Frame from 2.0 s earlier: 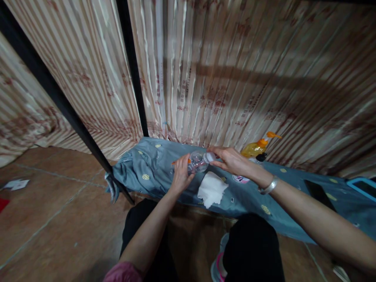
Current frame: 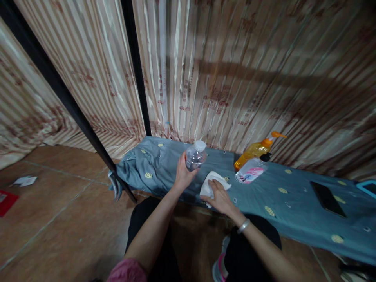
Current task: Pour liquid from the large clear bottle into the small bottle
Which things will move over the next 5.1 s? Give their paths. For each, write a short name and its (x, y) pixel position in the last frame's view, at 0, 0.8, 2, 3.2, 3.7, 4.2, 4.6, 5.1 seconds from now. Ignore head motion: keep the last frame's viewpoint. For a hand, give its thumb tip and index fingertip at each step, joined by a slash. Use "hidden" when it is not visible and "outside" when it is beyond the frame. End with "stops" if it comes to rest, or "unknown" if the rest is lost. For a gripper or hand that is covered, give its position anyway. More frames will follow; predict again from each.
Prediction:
white cloth: (213, 184) (223, 167) (219, 157) hidden hidden (208, 180) (209, 190) (204, 179)
clear plastic bottle with orange and dark label: (194, 157) (200, 160) (202, 160) (201, 162) (202, 162) (193, 162) (183, 163) (173, 156)
white bottle cap: (200, 146) (206, 145) (208, 147) (206, 146) (205, 147) (185, 137) (173, 140) (172, 139)
left hand: (198, 169)/(188, 151) (204, 170)/(194, 153) (206, 172)/(196, 155) (206, 175)/(197, 160) (206, 177)/(199, 161) (202, 170)/(190, 161) (192, 170)/(178, 160) (182, 164)/(167, 151)
right hand: (204, 188)/(206, 180) (225, 163)/(223, 159) (208, 157)/(209, 154) unknown

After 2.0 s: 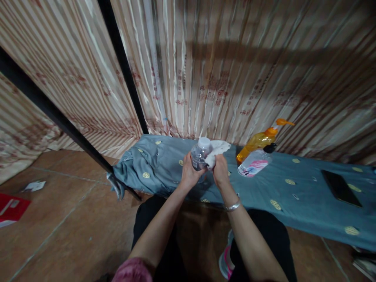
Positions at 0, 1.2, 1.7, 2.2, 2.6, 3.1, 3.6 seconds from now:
white cloth: (217, 152) hidden hidden (207, 177) (208, 187) (203, 176) (203, 177)
clear plastic bottle with orange and dark label: (200, 156) (199, 158) (200, 158) (190, 160) (180, 161) (169, 154) (176, 151)
white bottle cap: (204, 143) (202, 142) (202, 143) (178, 134) (167, 138) (166, 136) (176, 134)
left hand: (205, 169)/(193, 152) (204, 172)/(195, 157) (205, 174)/(196, 158) (199, 167)/(187, 159) (190, 167)/(175, 158) (179, 162)/(163, 150) (183, 163)/(169, 151)

